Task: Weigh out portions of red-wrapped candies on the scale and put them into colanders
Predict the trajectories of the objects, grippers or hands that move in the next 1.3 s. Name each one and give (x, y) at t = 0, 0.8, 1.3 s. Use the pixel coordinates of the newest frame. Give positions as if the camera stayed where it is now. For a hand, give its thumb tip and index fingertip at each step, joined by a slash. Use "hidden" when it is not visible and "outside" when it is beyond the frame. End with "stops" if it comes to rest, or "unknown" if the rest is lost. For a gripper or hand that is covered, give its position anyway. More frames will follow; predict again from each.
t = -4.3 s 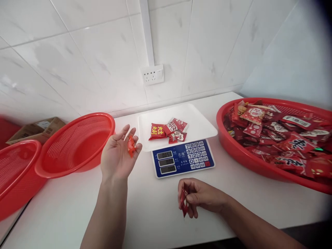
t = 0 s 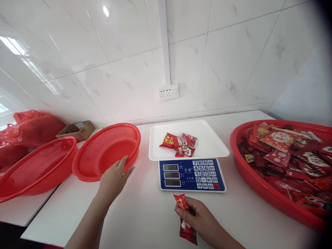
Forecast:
empty round red colander: (107, 151) (109, 159) (109, 159)
left hand: (130, 165)/(125, 157) (159, 158)/(160, 148) (184, 150)/(185, 138)

